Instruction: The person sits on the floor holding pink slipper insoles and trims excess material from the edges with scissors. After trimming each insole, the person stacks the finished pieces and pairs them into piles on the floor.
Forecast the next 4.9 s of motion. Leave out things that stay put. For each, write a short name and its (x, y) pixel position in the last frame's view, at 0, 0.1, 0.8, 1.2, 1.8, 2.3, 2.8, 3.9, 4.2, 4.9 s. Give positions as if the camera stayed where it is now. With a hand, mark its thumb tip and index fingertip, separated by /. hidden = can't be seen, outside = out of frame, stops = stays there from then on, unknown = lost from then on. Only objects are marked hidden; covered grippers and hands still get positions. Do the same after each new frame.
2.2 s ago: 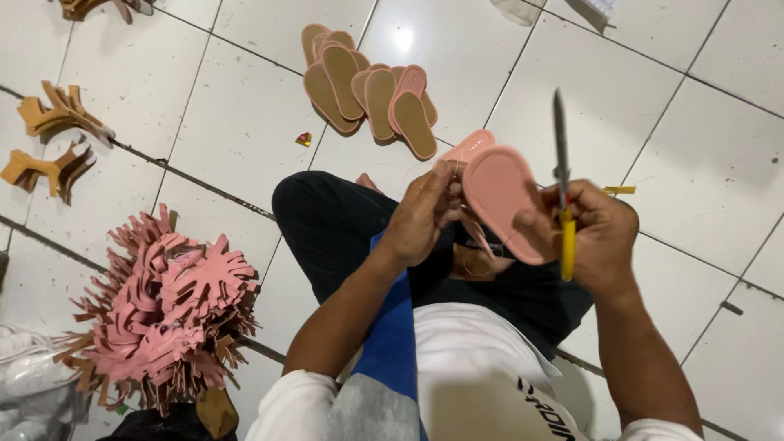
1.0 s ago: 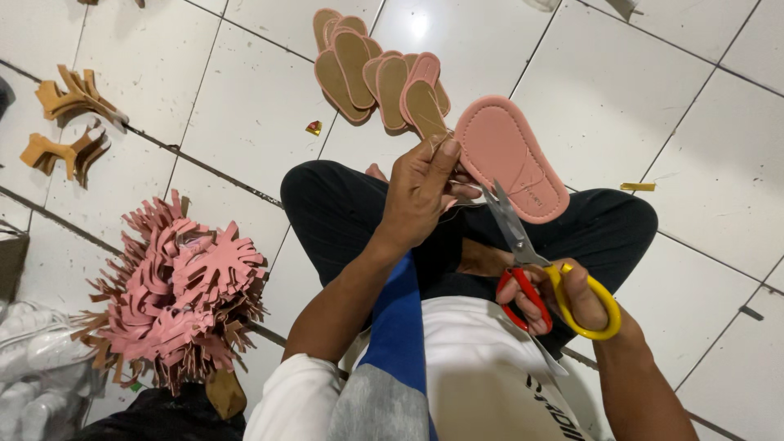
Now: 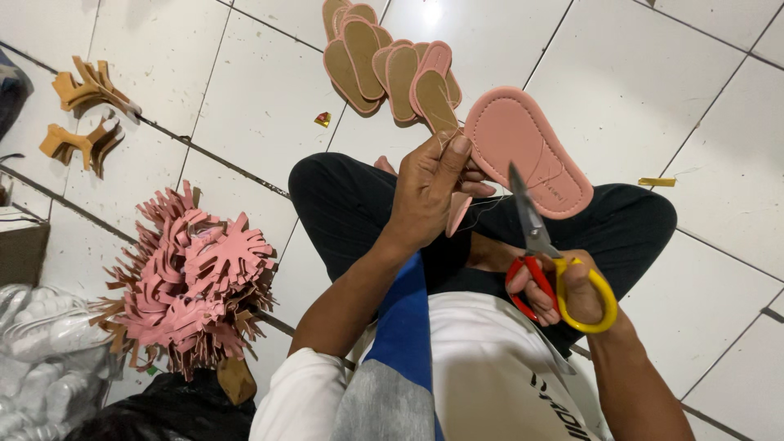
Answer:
scissors with red and yellow handles: (543, 250) (541, 248) (530, 244) (567, 246) (635, 204) (593, 229) (569, 264) (567, 260) (606, 245) (560, 323)
pink insole with tan underside: (527, 152) (528, 151) (536, 154) (533, 152) (550, 156) (521, 162) (501, 150) (500, 161) (503, 168) (502, 143)
pink insole with tan underside: (457, 213) (458, 213) (468, 214) (466, 215) (496, 167) hidden hidden hidden hidden hidden
string of thread-linked pink insoles: hidden hidden hidden hidden (476, 157) (465, 157) hidden (455, 149) (456, 149) hidden
left hand: (459, 143)/(487, 144) (461, 142)/(489, 146) (471, 156)/(489, 153) (466, 156)/(488, 146) (475, 188)/(473, 195) (535, 197)/(534, 173) (510, 182)/(514, 170) (502, 199)/(505, 172) (504, 201)/(508, 177) (487, 175)/(490, 158)
right hand: (589, 263)/(517, 287) (597, 263)/(516, 291) (586, 251)/(505, 289) (607, 269)/(538, 276) (578, 214)/(593, 221) (542, 224)/(547, 226) (621, 291)/(536, 288) (619, 276)/(538, 295) (673, 273)/(567, 268) (584, 364)/(553, 333)

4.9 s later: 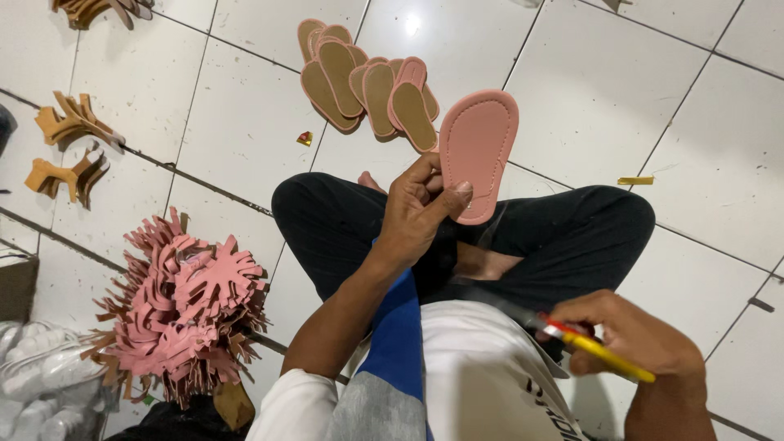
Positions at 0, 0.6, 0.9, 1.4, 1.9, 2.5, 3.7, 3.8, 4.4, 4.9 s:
scissors with red and yellow handles: (551, 327) (548, 268) (559, 265) (609, 204) (595, 221) (580, 218) (585, 215) (577, 219) (559, 289) (567, 284)
pink insole with tan underside: (477, 156) (468, 180) (495, 179) (512, 209) (504, 208) (502, 200) (490, 195) (490, 196) (473, 199) (473, 200)
string of thread-linked pink insoles: hidden hidden (440, 158) (464, 160) (465, 159) (460, 155) (485, 129) (486, 131) (487, 141) (487, 148)
left hand: (465, 187)/(467, 170) (466, 202)/(473, 145) (497, 206)/(500, 174) (520, 245)/(525, 196) (508, 217)/(511, 180) (495, 205)/(505, 170) (509, 232)/(518, 206) (511, 233)/(517, 218) (499, 239)/(499, 221) (484, 226)/(491, 220)
right hand: (576, 368)/(545, 338) (582, 291)/(528, 291) (588, 293)/(531, 286) (555, 210)/(562, 209) (568, 237)/(553, 228) (520, 242)/(534, 220) (536, 230)/(540, 223) (534, 237)/(536, 227) (620, 306)/(534, 324) (612, 291)/(546, 320)

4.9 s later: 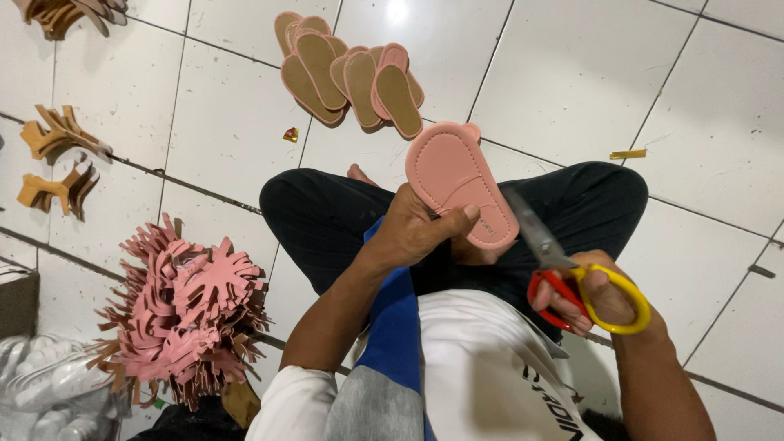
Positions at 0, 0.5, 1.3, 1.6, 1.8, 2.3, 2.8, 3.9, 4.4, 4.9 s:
scissors with red and yellow handles: (561, 265) (562, 222) (537, 255) (545, 244) (562, 209) (570, 173) (594, 170) (537, 240) (583, 190) (541, 145)
pink insole with tan underside: (459, 186) (481, 202) (473, 193) (467, 193) (480, 197) (471, 188) (480, 182) (481, 187) (489, 194) (459, 145)
pink insole with tan underside: hidden hidden hidden hidden hidden (432, 233) (425, 229) (408, 243) (407, 246) (402, 248)
string of thread-linked pink insoles: (470, 132) (458, 143) (468, 136) (466, 137) (453, 142) (468, 137) hidden hidden hidden hidden
left hand: (472, 211)/(480, 206) (479, 205)/(485, 212) (462, 186)/(478, 196) (464, 195)/(472, 194) (466, 207)/(474, 184) (441, 190)/(464, 181) (413, 178)/(448, 168) (437, 166)/(452, 168) (435, 166)/(457, 175) (416, 173)/(435, 167)
right hand: (605, 269)/(542, 301) (521, 240)/(527, 237) (598, 261)/(516, 301) (592, 247)/(531, 283) (530, 244)/(527, 232) (545, 202)/(534, 218) (550, 204)/(529, 203) (581, 250)/(522, 271) (544, 227)/(545, 213) (504, 174)/(502, 179)

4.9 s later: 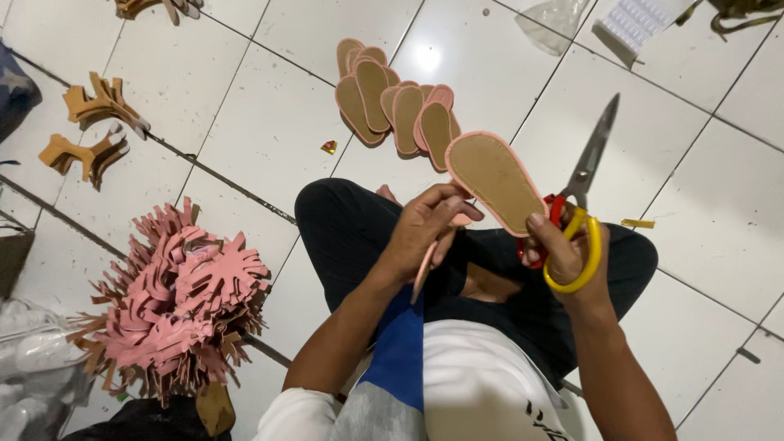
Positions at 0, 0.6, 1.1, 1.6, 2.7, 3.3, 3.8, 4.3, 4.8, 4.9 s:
scissors with red and yellow handles: (573, 196) (576, 216) (607, 232) (565, 263) (549, 255) (515, 142) (497, 177) (585, 227) (562, 300) (539, 303)
pink insole with tan underside: (496, 183) (496, 192) (519, 223) (510, 296) (486, 209) (458, 140) (452, 123) stops
pink insole with tan underside: (424, 269) (430, 268) (411, 259) (414, 284) (444, 293) (428, 290) (437, 276) (512, 230) (520, 205) (522, 209)
string of thread-linked pink insoles: hidden hidden hidden (445, 198) (439, 198) (433, 205) (430, 198) (433, 187) hidden hidden
left hand: (452, 200)/(468, 199) (457, 206)/(464, 217) (450, 208)/(447, 210) (498, 289)/(507, 260) (486, 243)/(495, 221) (466, 239)/(475, 237) (445, 202)/(459, 208) (457, 187)/(487, 202) (459, 177)/(483, 191) (462, 181)/(485, 195)
right hand: (535, 216)/(531, 221) (536, 224)/(539, 226) (569, 238)/(570, 244) (556, 299)/(575, 301) (529, 273)/(519, 275) (490, 173)/(501, 172) (481, 190)/(491, 184) (542, 238)/(558, 233) (601, 324)/(536, 312) (594, 320)/(513, 336)

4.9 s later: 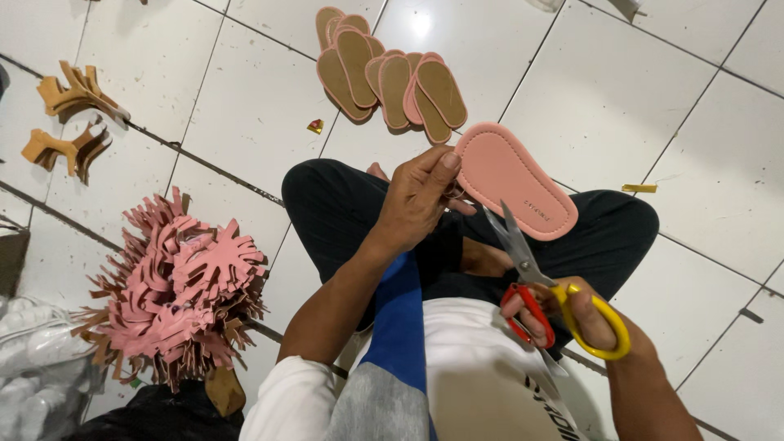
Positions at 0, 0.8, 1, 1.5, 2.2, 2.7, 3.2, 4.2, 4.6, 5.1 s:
scissors with red and yellow handles: (534, 277) (525, 266) (526, 265) (525, 271) (527, 273) (527, 276) (530, 272) (624, 207) (550, 214) (545, 248)
pink insole with tan underside: (513, 181) (517, 182) (520, 180) (520, 189) (518, 189) (520, 196) (523, 206) (528, 196) (506, 210) (494, 202)
left hand: (450, 155)/(476, 169) (448, 159)/(476, 170) (447, 158)/(476, 167) (452, 165)/(478, 175) (451, 166)/(477, 177) (456, 170)/(480, 184) (462, 178)/(482, 197) (473, 204)/(488, 200) (481, 208)/(487, 210) (476, 196)/(479, 204)
right hand: (590, 292)/(510, 310) (583, 280)/(506, 306) (585, 280)/(508, 309) (578, 278)/(508, 317) (578, 285)/(510, 317) (575, 279)/(513, 318) (582, 277)/(521, 317) (576, 231)/(576, 247) (546, 233)/(521, 253) (563, 246)/(534, 271)

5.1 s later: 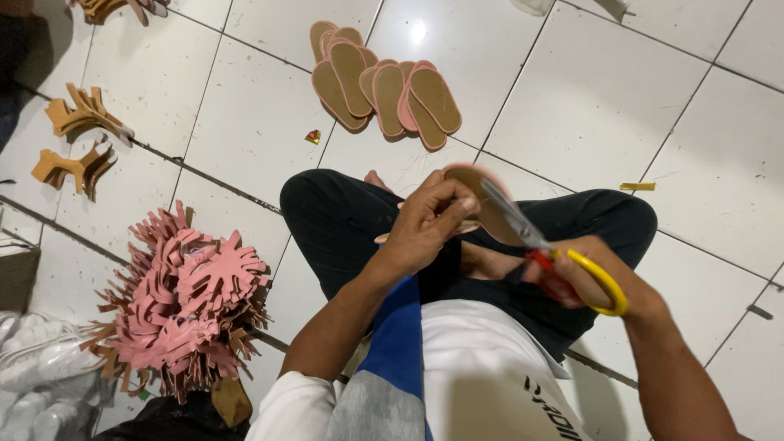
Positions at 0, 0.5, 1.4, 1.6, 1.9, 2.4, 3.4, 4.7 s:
scissors with red and yellow handles: (544, 250) (539, 182) (595, 172) (575, 167) (558, 194) (579, 202) (528, 273) (523, 264)
pink insole with tan underside: (488, 206) (473, 151) (426, 54) stops
pink insole with tan underside: hidden (449, 220) (490, 224) (522, 240) (483, 164) (494, 195) (498, 187) (509, 197)
string of thread-linked pink insoles: (386, 238) (440, 241) (509, 162) (505, 191) (440, 156) (471, 235) (455, 250) (469, 261)
left hand: (471, 200)/(475, 208) (438, 208)/(447, 214) (431, 188)/(439, 137) (464, 232)/(469, 199) (451, 194)/(457, 188) (433, 168)/(471, 156) (439, 173)/(469, 180) (447, 179)/(479, 185)
right hand: (561, 247)/(534, 273) (504, 195)/(510, 199) (538, 224)/(545, 217) (552, 207)/(544, 219) (520, 222)/(521, 208) (536, 215)/(544, 195) (587, 276)/(514, 324) (577, 273)/(516, 316)

